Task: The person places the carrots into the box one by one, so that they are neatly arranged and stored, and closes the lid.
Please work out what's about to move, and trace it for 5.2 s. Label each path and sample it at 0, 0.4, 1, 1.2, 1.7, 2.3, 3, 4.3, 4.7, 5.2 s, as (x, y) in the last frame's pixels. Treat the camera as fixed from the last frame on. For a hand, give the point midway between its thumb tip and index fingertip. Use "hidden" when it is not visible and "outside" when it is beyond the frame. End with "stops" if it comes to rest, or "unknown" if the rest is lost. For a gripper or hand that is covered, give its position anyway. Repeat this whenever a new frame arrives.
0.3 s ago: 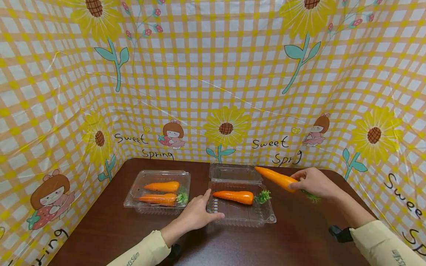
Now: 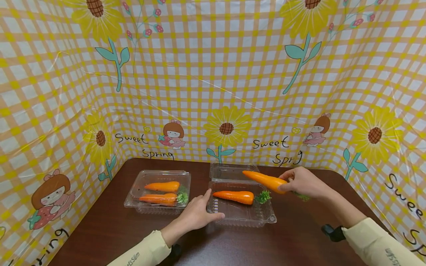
yellow-orange carrot with green leaves: (268, 182) (255, 188) (240, 200) (239, 203) (236, 208) (238, 210) stops
left hand: (228, 199) (228, 199) (228, 199) (228, 199) (229, 199) (229, 197) (224, 174) (224, 162) (223, 164) (223, 182)
right hand: (287, 184) (274, 190) (259, 199) (257, 201) (258, 209) (259, 206) (269, 176) (274, 171) (277, 174) (280, 184)

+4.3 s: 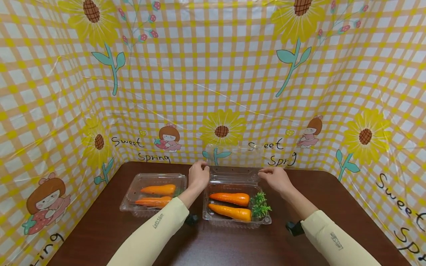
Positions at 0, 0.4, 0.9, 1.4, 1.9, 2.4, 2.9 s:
clear plastic box with hinged lid: (235, 192) (236, 194) (236, 200) stops
left hand: (220, 164) (219, 166) (218, 184) (217, 197) (217, 202) (219, 211) (221, 216)
right hand: (269, 172) (271, 175) (274, 185) (275, 194) (279, 198) (279, 214) (284, 216)

